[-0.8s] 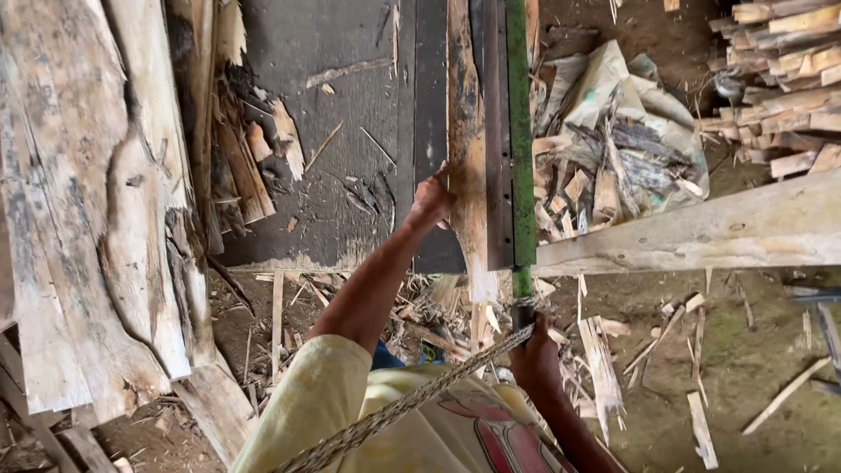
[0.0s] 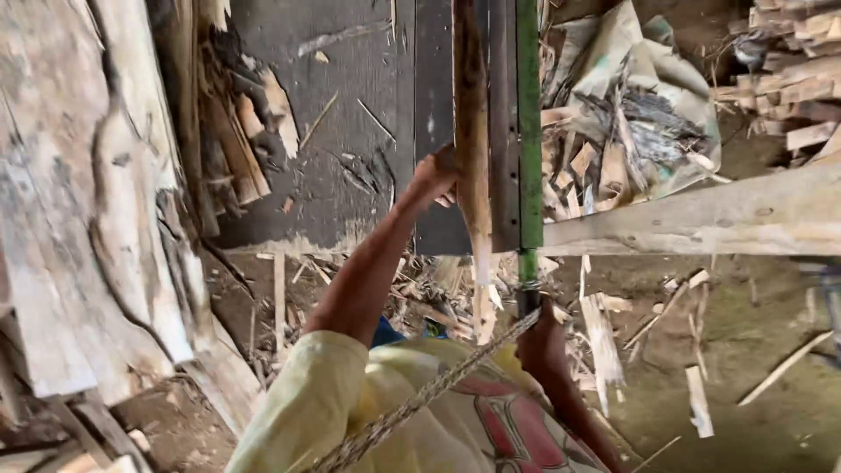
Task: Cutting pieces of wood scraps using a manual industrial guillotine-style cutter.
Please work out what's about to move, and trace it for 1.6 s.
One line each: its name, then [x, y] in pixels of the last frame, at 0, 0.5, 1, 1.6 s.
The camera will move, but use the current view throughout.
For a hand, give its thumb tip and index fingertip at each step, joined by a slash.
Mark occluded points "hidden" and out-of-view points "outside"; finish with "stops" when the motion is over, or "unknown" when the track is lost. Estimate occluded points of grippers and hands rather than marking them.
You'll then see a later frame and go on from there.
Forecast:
long narrow wood strip with dark patches: [472, 125] [464, 85] [424, 95] [223, 171]
left hand: [462, 173]/[459, 138] [468, 154]/[465, 148] [447, 163]/[445, 158] [414, 175]/[399, 164]
right hand: [517, 315]/[526, 299] [536, 329]/[554, 301] [550, 348]/[567, 319] [555, 346]/[571, 315]

